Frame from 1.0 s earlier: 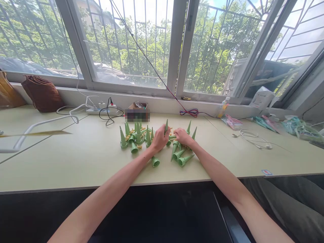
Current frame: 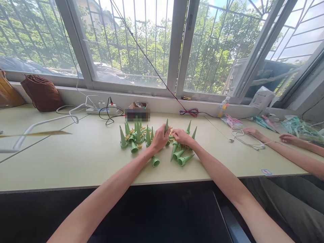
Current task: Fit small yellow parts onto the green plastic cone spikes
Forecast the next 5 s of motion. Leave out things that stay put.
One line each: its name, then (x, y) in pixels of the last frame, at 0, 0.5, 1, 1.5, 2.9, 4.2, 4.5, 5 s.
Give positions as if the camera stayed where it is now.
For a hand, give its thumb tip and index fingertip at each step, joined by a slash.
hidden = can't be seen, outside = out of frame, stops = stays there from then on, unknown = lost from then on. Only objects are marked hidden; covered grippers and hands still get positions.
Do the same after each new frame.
right hand: (173, 134)/(171, 136) (173, 134)/(173, 137) (174, 132)/(174, 137) (175, 134)/(176, 136) (179, 134)/(175, 134) (175, 128)/(172, 127) (177, 128)/(174, 128) (174, 139)/(173, 138)

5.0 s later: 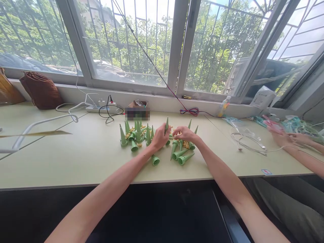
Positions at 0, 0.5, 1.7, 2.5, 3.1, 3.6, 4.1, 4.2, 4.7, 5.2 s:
small yellow plastic part: (173, 134) (172, 134) (173, 127) (173, 127) (172, 127) stops
right hand: (174, 138)/(173, 137) (173, 136)/(173, 137) (175, 122)/(176, 124) (175, 122)/(176, 125) (174, 123)/(175, 127) (172, 125)/(171, 127) (172, 125)/(173, 130) stops

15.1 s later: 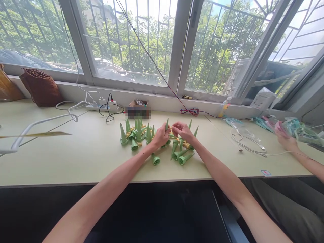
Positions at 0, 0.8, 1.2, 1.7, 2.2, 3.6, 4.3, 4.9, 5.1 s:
green plastic cone spike: (167, 126) (169, 127) (168, 127) (169, 127) (169, 127) (169, 126) (153, 118) (138, 126) (138, 126)
left hand: (171, 129)/(170, 130) (172, 131)/(171, 132) (172, 130)/(171, 132) (172, 131)/(170, 133) (171, 131)/(170, 132) (172, 128)/(171, 132) (159, 118)/(153, 126) (143, 132)/(135, 137) (144, 133)/(139, 138)
right hand: (172, 127)/(173, 128) (172, 127)/(177, 134) (171, 128)/(174, 132) (172, 126)/(177, 134) stops

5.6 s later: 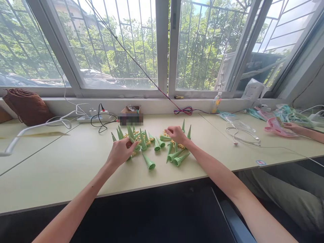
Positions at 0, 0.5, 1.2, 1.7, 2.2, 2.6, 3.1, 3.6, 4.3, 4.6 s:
green plastic cone spike: (165, 138) (165, 138) (165, 138) (165, 138) (165, 140) (165, 137) (161, 129) (160, 131) (157, 132) (156, 132)
left hand: (138, 142)/(132, 149) (137, 141)/(131, 147) (139, 143)/(133, 150) (165, 134)/(164, 139) (166, 137)/(164, 143) (165, 136)/(162, 142) (162, 132)/(161, 133) (164, 133)/(160, 128) (162, 132)/(160, 124) (163, 134)/(160, 126)
right hand: (166, 130)/(172, 135) (166, 130)/(171, 136) (166, 131)/(171, 135) (167, 132)/(167, 134) (166, 138)/(163, 138) (166, 138)/(162, 136) (165, 129)/(163, 124) (165, 130)/(162, 123) (169, 131)/(167, 130) (168, 136)/(165, 133)

